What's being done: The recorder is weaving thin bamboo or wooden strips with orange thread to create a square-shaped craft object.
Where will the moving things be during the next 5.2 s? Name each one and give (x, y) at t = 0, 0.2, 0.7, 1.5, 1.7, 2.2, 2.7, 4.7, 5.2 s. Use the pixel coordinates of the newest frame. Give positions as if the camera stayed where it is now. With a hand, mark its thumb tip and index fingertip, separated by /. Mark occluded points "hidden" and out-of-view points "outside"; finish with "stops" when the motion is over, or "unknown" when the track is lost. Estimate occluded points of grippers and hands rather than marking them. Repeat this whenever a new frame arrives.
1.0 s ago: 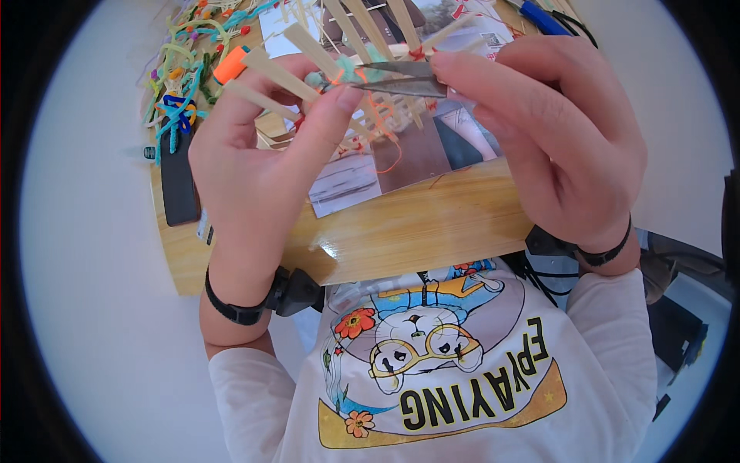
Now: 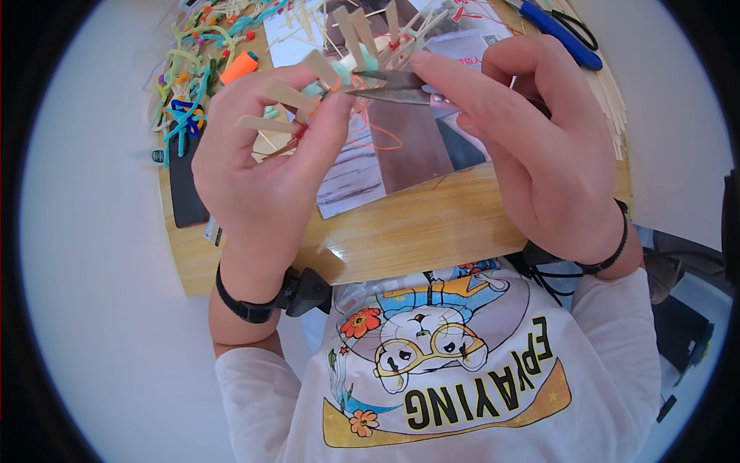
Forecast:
woven bamboo strip lattice: (341, 67) (334, 63) (334, 59) (318, 39) (309, 31) (366, 49) (375, 66) (387, 67) (386, 64)
small metal thread snips: (405, 88) (400, 82) (396, 79) (389, 85) (469, 144) (557, 112) (472, 103) (471, 129) (523, 168)
left hand: (325, 106)/(311, 101) (335, 99)/(307, 110) (332, 96)/(307, 71) (306, 96)/(282, 71) (291, 102)/(279, 88) (358, 150)/(362, 155) (372, 149)/(382, 156) (378, 155)/(385, 166) (352, 138)/(375, 138)
right hand: (476, 118)/(417, 76) (479, 112)/(425, 65) (473, 124)/(419, 57) (472, 138)/(410, 73) (519, 158)/(485, 91) (627, 141)/(585, 59) (583, 142)/(564, 90) (496, 121)/(494, 75) (539, 136)/(523, 89)

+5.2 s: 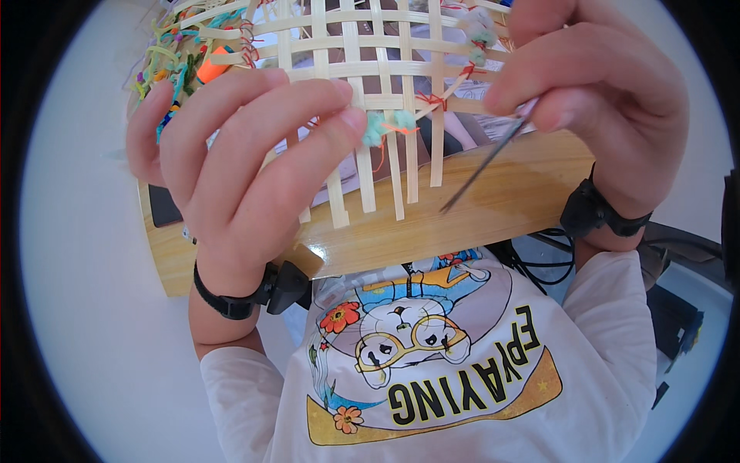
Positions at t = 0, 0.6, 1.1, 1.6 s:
woven bamboo strip lattice: (356, 49) (350, 28) (346, 27) (373, 70)
left hand: (322, 125)/(344, 124) (300, 95)/(320, 83) (295, 97)/(330, 85) (320, 97)/(345, 79)
right hand: (515, 114)/(498, 67) (493, 20)/(489, 12) (414, 49)/(408, 38) outside

